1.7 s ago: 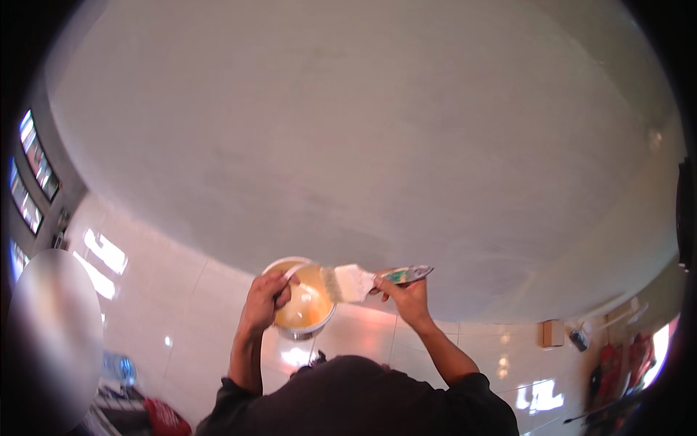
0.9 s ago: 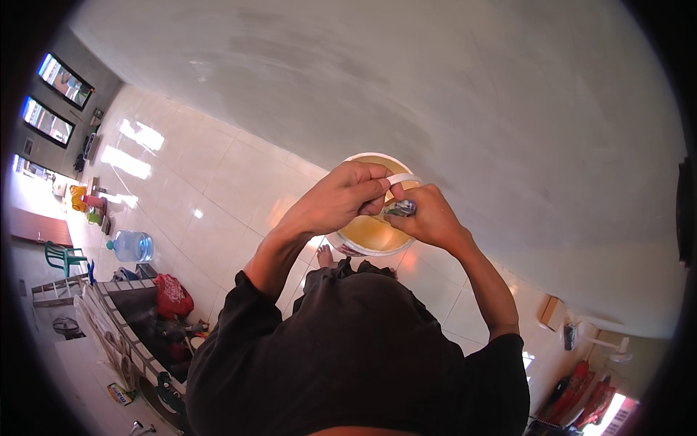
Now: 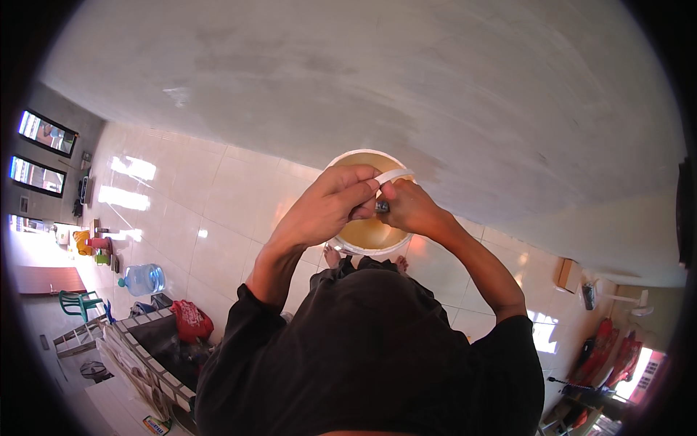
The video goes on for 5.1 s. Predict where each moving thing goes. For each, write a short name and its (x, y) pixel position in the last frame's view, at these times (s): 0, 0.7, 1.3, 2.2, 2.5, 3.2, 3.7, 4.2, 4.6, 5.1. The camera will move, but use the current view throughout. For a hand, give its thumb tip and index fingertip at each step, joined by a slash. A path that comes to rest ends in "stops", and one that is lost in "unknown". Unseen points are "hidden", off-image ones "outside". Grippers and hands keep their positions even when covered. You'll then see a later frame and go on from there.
white plastic paint bucket: (367, 205) (379, 204) (382, 207) (382, 216) (379, 216) (370, 206) (377, 207) (370, 203) (368, 199) (370, 196)
wide paintbrush with green handle: (382, 206) (371, 208) (391, 196) (385, 199) (396, 202) (372, 183) (371, 187) (377, 197) (367, 197) (377, 193)
left hand: (375, 182)/(389, 198) (360, 182)/(375, 194) (368, 177)/(384, 189) (380, 183)/(395, 195) (390, 195)/(396, 193) (384, 199)/(383, 183) (386, 186)/(386, 174) (378, 174)/(377, 162) (365, 175)/(365, 162) (376, 172)/(376, 161)
right hand: (378, 211)/(383, 210) (386, 206)/(384, 196) (382, 208)/(389, 197) (386, 208)/(391, 201) (393, 205)/(398, 202) (366, 204)/(375, 189) (368, 197)/(371, 178) (395, 213)/(399, 192) (534, 431)/(447, 431) (537, 376)/(436, 361)

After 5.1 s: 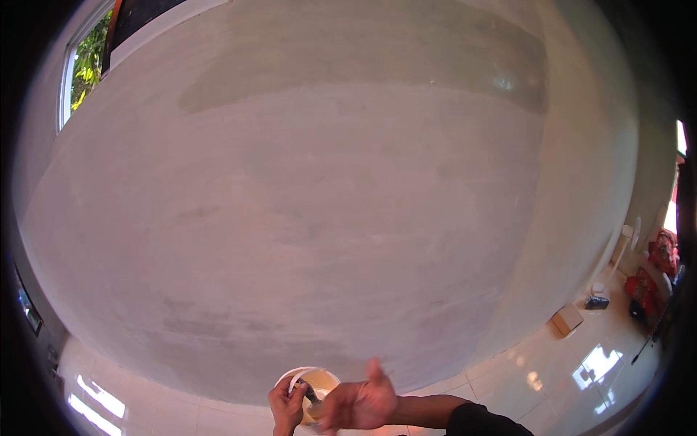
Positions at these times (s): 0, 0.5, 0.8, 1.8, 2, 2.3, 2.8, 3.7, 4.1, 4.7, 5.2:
wide paintbrush with green handle: (311, 397) (309, 395) (309, 396) (325, 392) (325, 395) (318, 398) (327, 394) (336, 382) (387, 224) (422, 98) (334, 104)
left hand: (304, 385)/(302, 379) (297, 384)/(295, 378) (300, 383)/(297, 376) (305, 383)/(316, 381) (300, 387)/(312, 385) (295, 383)/(308, 381) (295, 381)/(307, 379) (285, 377)/(297, 375) (290, 382)/(300, 378) (286, 381)/(296, 379) (290, 386)/(299, 383)
right hand: (381, 416)/outside (401, 414)/outside (330, 385)/(324, 373) (328, 396)/(320, 386) (328, 394)/(321, 384) (319, 403)/(317, 394) (328, 394)/(320, 386) (339, 384)/(337, 377) (393, 225)/(391, 216) (425, 94)/(426, 96) (331, 112)/(338, 92)

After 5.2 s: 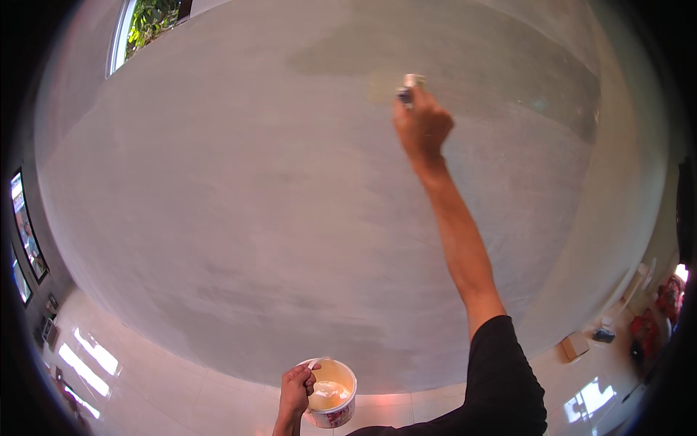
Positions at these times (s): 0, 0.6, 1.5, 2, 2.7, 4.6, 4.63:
white plastic paint bucket: (328, 392) (321, 390) (343, 397) (340, 393) (342, 392) (348, 389) (349, 390)
wide paintbrush with green handle: (408, 90) (350, 90) (446, 41) (570, 102) (554, 82) (615, 126) (615, 127)
right hand: (404, 98)/(414, 79) (348, 89)/(353, 98) (449, 42)/(451, 47) (572, 95)/(570, 103) (558, 80)/(557, 83) (615, 122)/(616, 130) (614, 122)/(615, 130)

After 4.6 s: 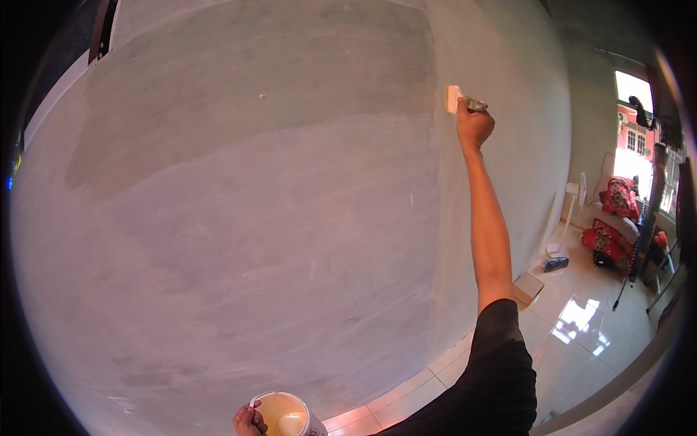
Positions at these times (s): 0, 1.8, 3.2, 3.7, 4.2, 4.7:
white plastic paint bucket: (286, 420) (259, 429) (225, 432) (235, 425) stops
wide paintbrush with green handle: (464, 102) (309, 374) (263, 422) (245, 425) (262, 425) (253, 426)
left hand: (256, 414)/(256, 402) (244, 415)/(257, 412) (221, 413)/(234, 413) stops
right hand: (461, 98)/(466, 105) (316, 370)/(312, 363) (262, 423)/(249, 417) (246, 430)/(244, 422) (265, 424)/(253, 416) (252, 429)/(251, 422)

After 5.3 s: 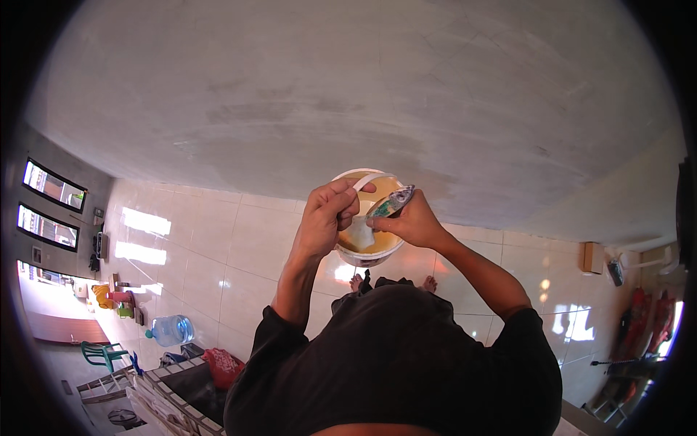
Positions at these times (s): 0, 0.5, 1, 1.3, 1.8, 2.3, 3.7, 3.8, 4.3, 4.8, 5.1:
white plastic paint bucket: (368, 218) (367, 216) (363, 226) (368, 230) (355, 220) (358, 228) (349, 226) (348, 226) (368, 227) (369, 243) (375, 244)
wide paintbrush with green handle: (377, 215) (393, 213) (377, 214) (393, 206) (551, 14) hidden hidden hidden hidden hidden hidden
left hand: (351, 189)/(370, 188) (349, 193)/(367, 192) (351, 197)/(368, 193) (347, 191)/(364, 189) (339, 193)/(353, 190) (333, 195)/(345, 191) (328, 194)/(342, 191) (326, 194)/(339, 190) (327, 191)/(341, 188) (328, 196)/(346, 193) (331, 197)/(350, 193)
right hand: (375, 222)/(375, 210) (390, 211)/(390, 197) (373, 219)/(373, 209) (397, 212)/(397, 200) (562, 24)/(560, 16) unknown

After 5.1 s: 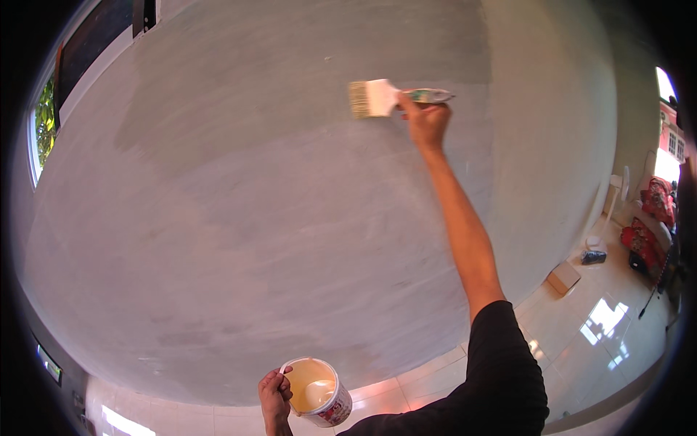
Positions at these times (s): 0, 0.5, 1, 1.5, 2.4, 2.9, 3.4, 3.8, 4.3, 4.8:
white plastic paint bucket: (316, 392) (317, 398) (323, 394) (325, 397) (319, 407) (285, 418) (249, 408) (263, 382) (276, 399) (281, 390)
wide paintbrush with green handle: (399, 98) (383, 88) (507, 96) (456, 86) (325, 107) (119, 238) (269, 353) (293, 360) (305, 393) (317, 391)
left hand: (279, 374)/(289, 370) (280, 373)/(291, 370) (282, 376)/(291, 373) (285, 372)/(295, 370) (289, 390)/(300, 387) (258, 400)/(268, 397) (232, 396)/(242, 393) (255, 361)/(268, 361) (274, 373)/(287, 374) (284, 366)/(295, 371)
right hand: (402, 94)/(404, 95) (389, 88)/(394, 88) (504, 92)/(508, 98) (462, 83)/(462, 84) (323, 119)/(325, 102) (128, 241)/(128, 239) (271, 351)/(271, 348) (293, 362)/(291, 358) (306, 399)/(303, 392) (319, 396)/(317, 394)

